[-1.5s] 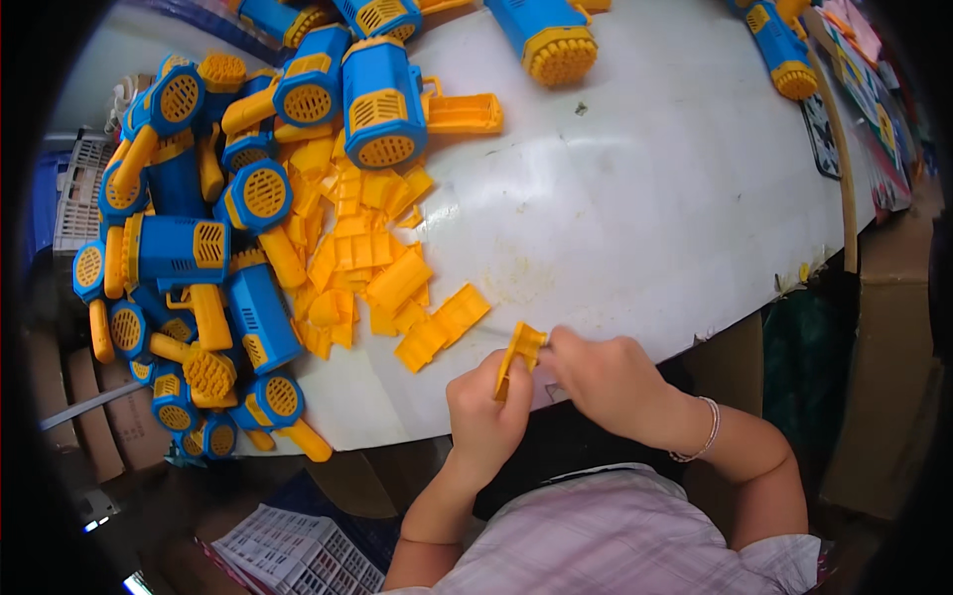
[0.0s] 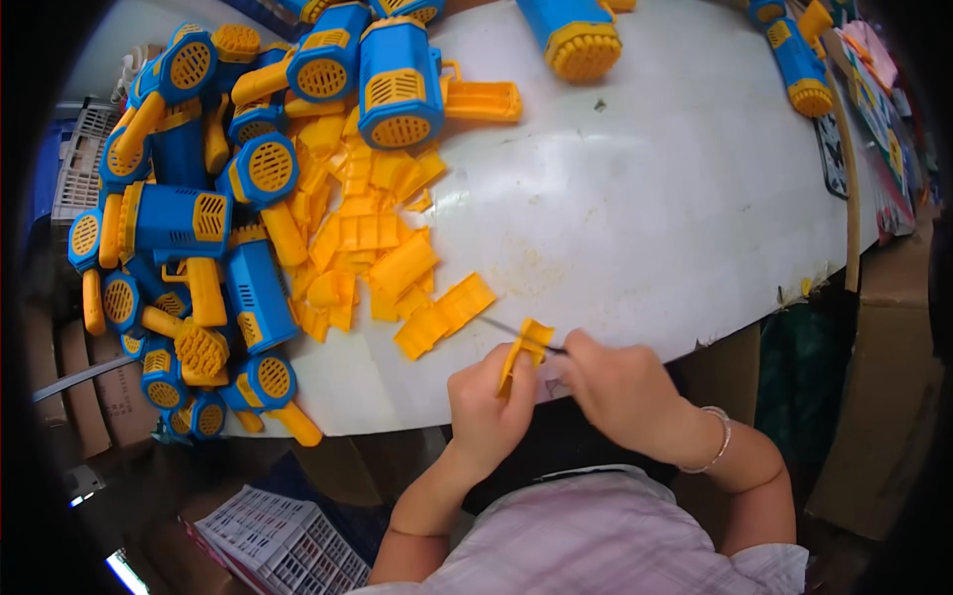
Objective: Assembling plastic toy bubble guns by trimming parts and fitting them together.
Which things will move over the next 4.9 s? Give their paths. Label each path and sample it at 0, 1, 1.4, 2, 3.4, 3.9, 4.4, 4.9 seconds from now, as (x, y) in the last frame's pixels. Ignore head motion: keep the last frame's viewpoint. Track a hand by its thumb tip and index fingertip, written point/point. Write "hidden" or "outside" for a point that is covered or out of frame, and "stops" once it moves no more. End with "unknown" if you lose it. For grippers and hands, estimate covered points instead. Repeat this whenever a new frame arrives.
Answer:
black utility knife: (548, 348) (609, 318) (552, 343) (532, 355) (534, 353) (548, 316) (567, 291) (575, 281)
yellow plastic handle cover: (524, 354) (498, 345) (504, 344) (500, 356) (498, 354) (494, 356) (501, 367) (497, 375)
left hand: (522, 361)/(526, 367) (494, 327)/(510, 325) (508, 336)/(525, 350) (496, 348)/(512, 369) (488, 348)/(501, 368) (489, 345)/(500, 373) (496, 354)/(511, 380) (496, 359)/(512, 383)
right hand: (573, 341)/(591, 347) (557, 346)/(554, 360) (560, 352)/(574, 348) (556, 345)/(578, 343) (550, 359)/(572, 357) (554, 346)/(573, 347) (559, 332)/(585, 336) (573, 319)/(589, 326)

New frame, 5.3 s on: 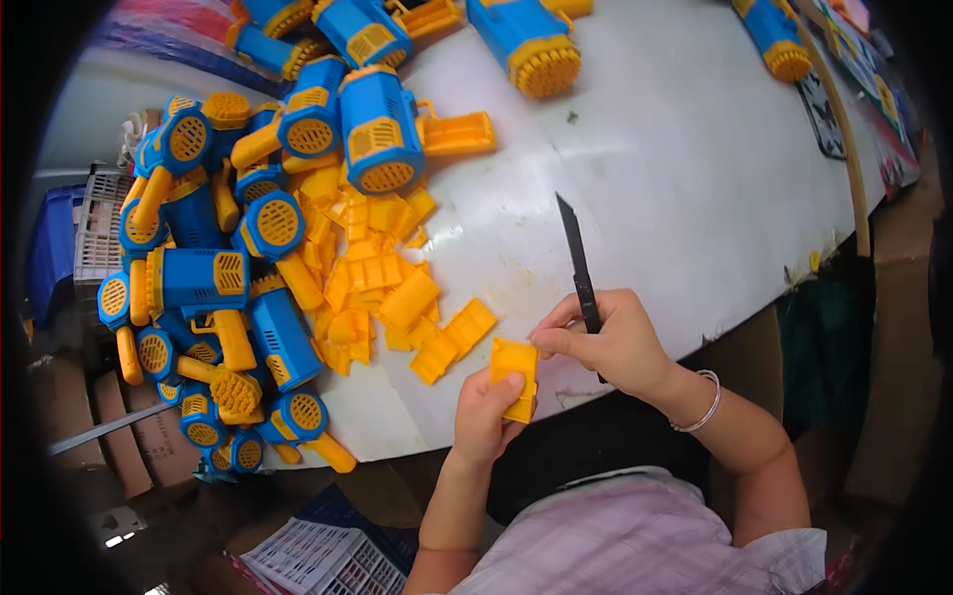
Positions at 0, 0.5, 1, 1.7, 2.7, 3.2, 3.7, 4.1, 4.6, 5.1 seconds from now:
black utility knife: (582, 280) (469, 118) (579, 286) (598, 341) (615, 370) (618, 363) (615, 339) (636, 312) (624, 305) (580, 313)
yellow plastic handle cover: (514, 378) (464, 359) (545, 339) (583, 367) (585, 370) (573, 367) (562, 343) (240, 239) (265, 226) (301, 251)
blue and yellow bubble gun: (380, 128) (387, 131) (520, 224) (544, 274) (554, 274) (543, 270) (496, 240) (236, 177) (276, 156) (279, 176)
left hand: (510, 374)/(531, 391) (458, 364)/(440, 315) (539, 337)/(516, 310) (563, 373)/(573, 329) (563, 371)/(573, 338) (555, 365)/(576, 335) (531, 353)/(516, 317) (251, 252)/(221, 218) (292, 251)/(266, 219) (450, 334)/(447, 319)
right hand: (540, 340)/(539, 332) (468, 170)/(491, 140) (571, 317)/(562, 296) (579, 409)/(584, 372) (579, 403)/(593, 362) (582, 401)/(591, 365) (596, 372)/(586, 338) (619, 327)/(604, 327) (606, 327)/(601, 313) (558, 346)/(558, 313)

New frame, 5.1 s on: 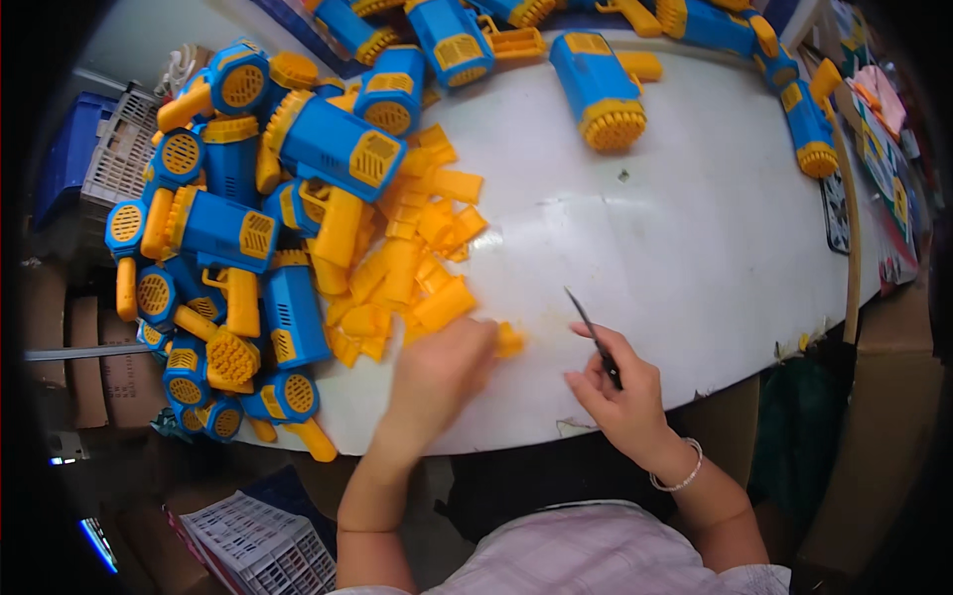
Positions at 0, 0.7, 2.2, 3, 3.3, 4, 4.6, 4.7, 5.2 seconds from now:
black utility knife: (600, 347) (568, 387) (580, 364) (566, 398) (585, 367) (583, 368) (598, 362) (588, 361) (613, 340)
yellow plastic handle cover: hidden (530, 387) (522, 407) (531, 402) (533, 408) (527, 405) (532, 407) (539, 405) (549, 394)
left hand: (472, 344)/(473, 328) (532, 380)/(542, 389) (520, 397)/(524, 419) (530, 396)/(534, 411) (534, 398)/(536, 416) (526, 398)/(536, 409) (531, 400)/(543, 415) (535, 401)/(548, 414) (545, 395)/(540, 387)
right hand: (574, 374)/(580, 343) (575, 395)/(595, 399) (574, 398)/(595, 401) (583, 398)/(602, 400) (584, 395)/(604, 397) (586, 385)/(606, 388) (593, 380)/(592, 371) (568, 397)/(563, 367) (585, 371)/(580, 353)

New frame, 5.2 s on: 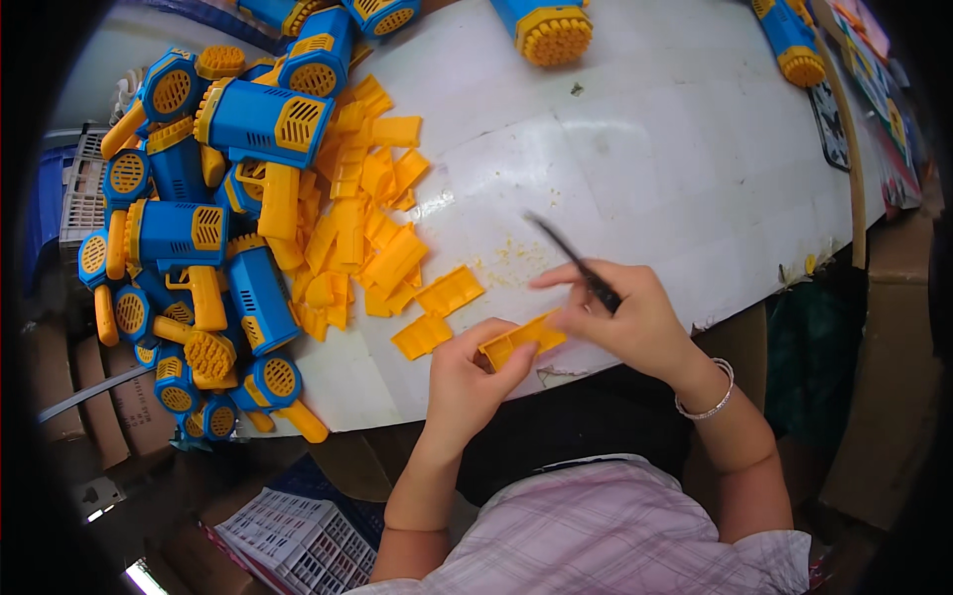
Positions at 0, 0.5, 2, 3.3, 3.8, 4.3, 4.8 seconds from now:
black utility knife: (587, 274) (574, 290) (546, 301) (571, 289) (633, 219) outside (622, 49)
yellow plastic handle cover: (523, 342) (522, 314) (510, 341) (515, 348) (526, 349) (448, 321) (493, 294)
left hand: (521, 344)/(516, 335) (514, 315)/(523, 325) (506, 336)/(505, 346) (511, 351)/(511, 359) (517, 346)/(523, 374) (442, 327)/(467, 295) (485, 304)/(480, 276)
right hand: (557, 312)/(551, 293) (575, 313)/(579, 314) (562, 318)/(580, 320) (545, 313)/(544, 287) (580, 255)/(581, 261) (599, 17)/outside (593, 84)/(608, 61)

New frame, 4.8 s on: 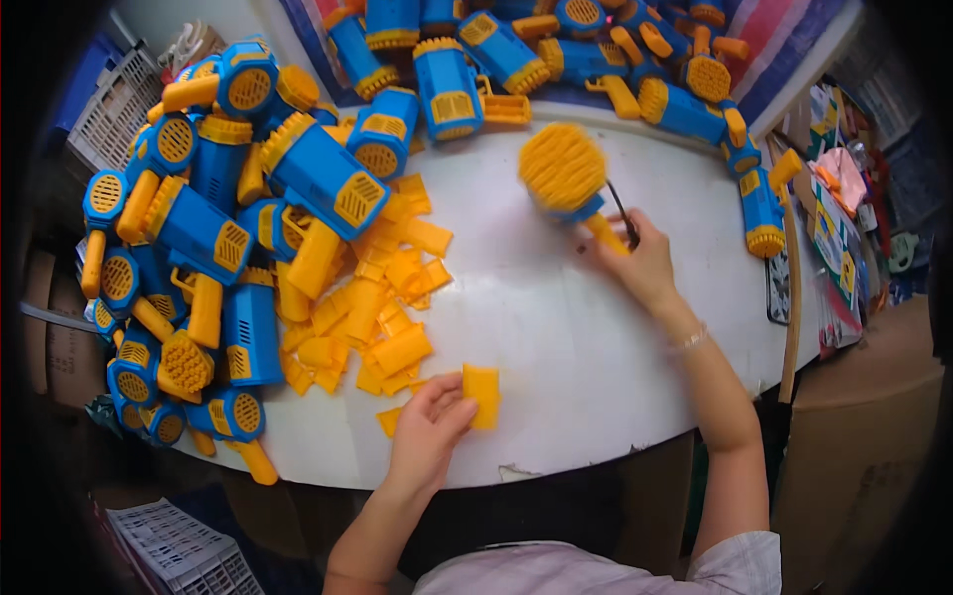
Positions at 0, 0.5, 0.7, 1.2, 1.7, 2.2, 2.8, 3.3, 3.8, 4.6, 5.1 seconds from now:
black utility knife: (625, 219) (612, 388) (596, 403) (593, 438) (572, 442) (615, 419) (554, 442) (552, 441) (554, 441) (614, 417) (594, 401)
yellow plastic handle cover: (479, 397) (549, 408) (547, 418) (564, 448) (546, 438) (460, 386) (528, 435) (525, 434) (528, 438) (386, 353) (184, 120)
blue and yellow bubble gun: (566, 174) (567, 316) (567, 330) (555, 368) (542, 355) (411, 253) (502, 352) (500, 353) (504, 352) (337, 225) (229, 61)
left hand: (472, 404)/(470, 380) (539, 398)/(532, 394) (536, 413)/(528, 410) (559, 450)/(571, 412) (538, 438)/(545, 418) (455, 399)/(461, 325) (509, 432)/(513, 408) (504, 431)/(505, 407) (519, 439)/(515, 401) (377, 355)/(349, 298) (187, 149)/(184, 105)
right hand: (595, 243)/(611, 225) (585, 405)/(577, 395) (575, 422)/(570, 409) (553, 475)/(568, 440) (531, 465)/(552, 419) (585, 435)/(581, 417) (519, 452)/(534, 421) (516, 453)/(527, 427) (525, 463)/(536, 430) (594, 425)/(580, 418) (579, 411)/(570, 412)

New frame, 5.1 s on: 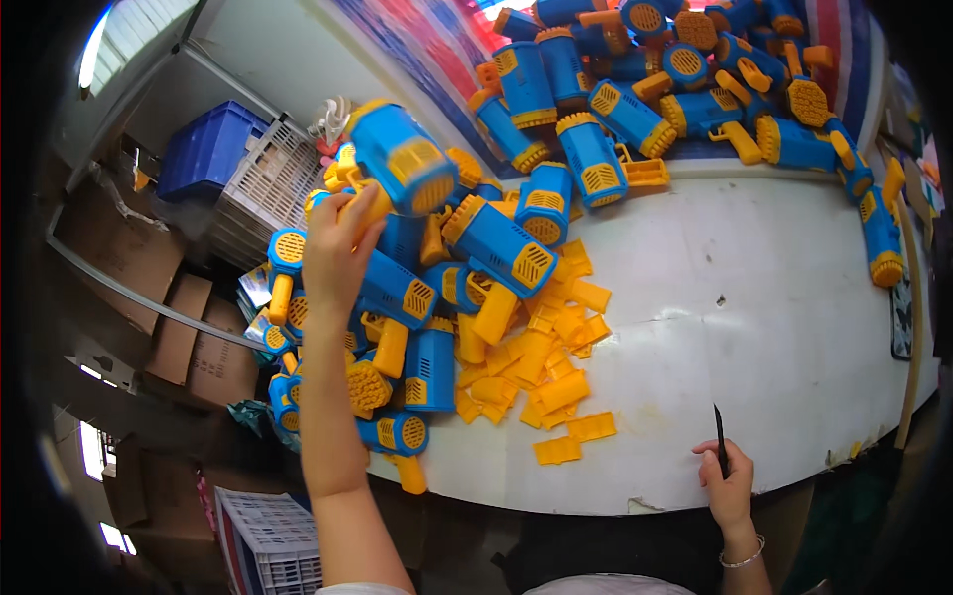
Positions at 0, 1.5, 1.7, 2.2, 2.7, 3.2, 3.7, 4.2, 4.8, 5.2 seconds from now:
black utility knife: (721, 445) (659, 454) (659, 466) (637, 468) (658, 442) (660, 442) (638, 461) (658, 439) (642, 459) (650, 456)
yellow plastic handle cover: (372, 205) (388, 245) stops
blue and yellow bubble gun: (399, 156) (444, 223) stops
yellow plastic handle cover: hidden (621, 451) (617, 454) (612, 468) stops
left hand: (373, 224)/(367, 190) (628, 457)/(641, 446) (615, 446)/(631, 464) (611, 461)/(609, 487) (614, 460)/(607, 488) stops
right hand: (706, 454)/(699, 455) (634, 476)/(647, 465) (663, 471)/(666, 473) (657, 463)/(671, 474) (658, 466)/(669, 472) (666, 455)/(677, 463) (663, 462)/(672, 465) (659, 464)/(666, 465) (656, 467)/(669, 473) (671, 458)/(678, 463)

